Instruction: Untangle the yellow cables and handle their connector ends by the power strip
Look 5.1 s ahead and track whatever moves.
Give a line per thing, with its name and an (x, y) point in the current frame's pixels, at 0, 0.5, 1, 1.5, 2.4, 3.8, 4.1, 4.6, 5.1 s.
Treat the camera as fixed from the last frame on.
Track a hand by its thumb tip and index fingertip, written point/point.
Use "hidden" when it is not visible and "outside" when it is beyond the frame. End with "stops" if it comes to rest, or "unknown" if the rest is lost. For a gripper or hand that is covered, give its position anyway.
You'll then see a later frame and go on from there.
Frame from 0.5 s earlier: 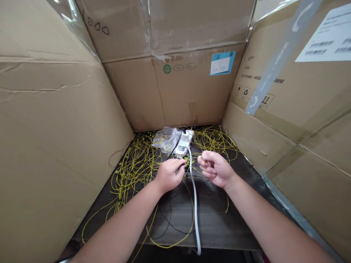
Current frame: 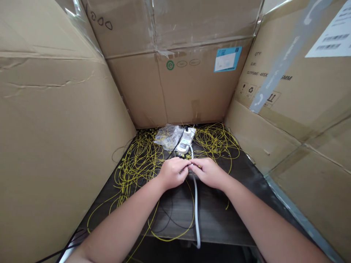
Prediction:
thin yellow cable: (189, 168) (172, 116) (167, 90) (225, 173) (224, 147) hidden hidden hidden hidden
thin yellow cable: hidden hidden hidden hidden hidden hidden hidden (150, 166) (156, 207)
left hand: (187, 168)/(193, 164) (158, 134)/(160, 130) (152, 138)/(154, 134) (179, 149)/(184, 142) (180, 159)/(180, 154) (156, 140)/(159, 142) (152, 142)/(146, 143) (149, 131)/(151, 135) (189, 168)/(191, 168)
right hand: (191, 166)/(189, 170) (192, 95)/(199, 106) (207, 92)/(208, 101) (180, 148)/(183, 156) (225, 123)/(222, 131) (209, 150)/(206, 147) (204, 153)/(201, 152) (200, 155)/(198, 153) (191, 163)/(191, 169)

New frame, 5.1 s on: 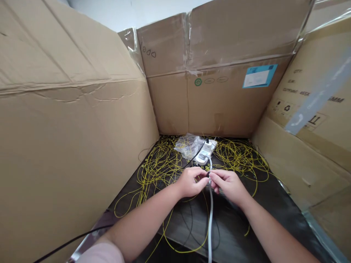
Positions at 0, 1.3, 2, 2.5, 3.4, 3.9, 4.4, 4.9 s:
thin yellow cable: (171, 208) (173, 203) (215, 176) (203, 193) (215, 166) (205, 179) (204, 166) (236, 182)
left hand: (207, 179)/(209, 180) (204, 175)/(202, 179) (198, 178)/(202, 175) (203, 182)/(207, 184) (183, 156)/(183, 154) (203, 175)/(207, 175) (196, 170)/(197, 167) (206, 179)/(207, 175)
right hand: (210, 175)/(209, 180) (206, 173)/(204, 180) (232, 170)/(230, 174) (205, 180)/(200, 170) unknown

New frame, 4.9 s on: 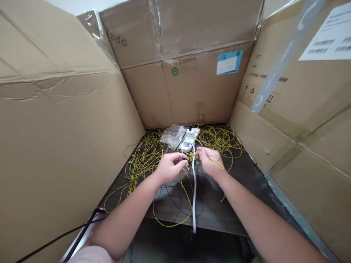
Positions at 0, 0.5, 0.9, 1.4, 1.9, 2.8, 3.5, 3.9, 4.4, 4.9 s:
thin yellow cable: (213, 161) (213, 125) (215, 149) hidden hidden hidden hidden hidden hidden hidden
thin yellow cable: hidden hidden hidden hidden hidden hidden (154, 156) (160, 169) (160, 174) (174, 178)
left hand: (187, 162)/(188, 159) (184, 156)/(185, 154) (186, 157)/(188, 155) (166, 140)/(168, 141) (150, 140)/(151, 139) (159, 134)/(159, 133) (154, 115)/(154, 115) (196, 157)/(199, 150) (193, 163)/(193, 162) (187, 157)/(184, 160)
right hand: (199, 148)/(196, 155) (220, 124)/(218, 133) (211, 126)/(222, 124) (206, 152)/(207, 149) (204, 153)/(203, 153) (201, 155)/(199, 157) (201, 155)/(199, 156) (197, 157)/(192, 156) (193, 158)/(195, 164) (192, 157)/(190, 157)

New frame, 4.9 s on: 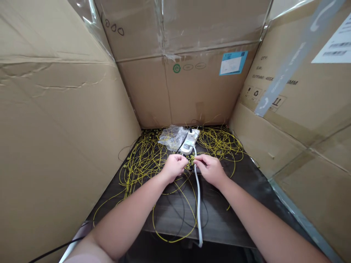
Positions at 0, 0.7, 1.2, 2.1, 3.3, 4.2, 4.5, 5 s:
thin yellow cable: (175, 184) (177, 186) (178, 187) (201, 158) (182, 188) (207, 173) (215, 168) (215, 168)
left hand: (190, 161)/(187, 164) (191, 162)/(189, 164) (193, 164)/(194, 164) (183, 156)/(186, 155) (187, 162)/(192, 159) (182, 154)/(185, 153) (187, 158)/(190, 155) (185, 154)/(187, 154)
right hand: (195, 161)/(193, 161) (192, 161)/(189, 162) (195, 164)/(193, 167) (222, 146)/(223, 144) (194, 162)/(192, 154) unknown

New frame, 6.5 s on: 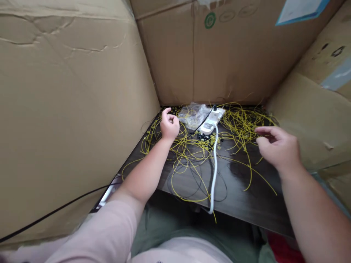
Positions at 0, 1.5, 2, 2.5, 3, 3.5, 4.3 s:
left hand: (175, 117)/(171, 109) (152, 195)/(139, 205) (141, 171)/(134, 158) (161, 171)/(153, 154) (164, 169)/(158, 153) unknown
right hand: (259, 137)/(255, 128) (254, 137)/(249, 130) (253, 137)/(248, 131) (251, 138)/(246, 131) (249, 139)/(245, 132) (248, 139)/(243, 133) (245, 142)/(241, 136)

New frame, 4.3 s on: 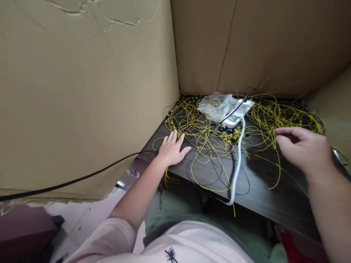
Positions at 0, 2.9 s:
right hand: (278, 139)/(274, 132) (320, 129)/(307, 129)

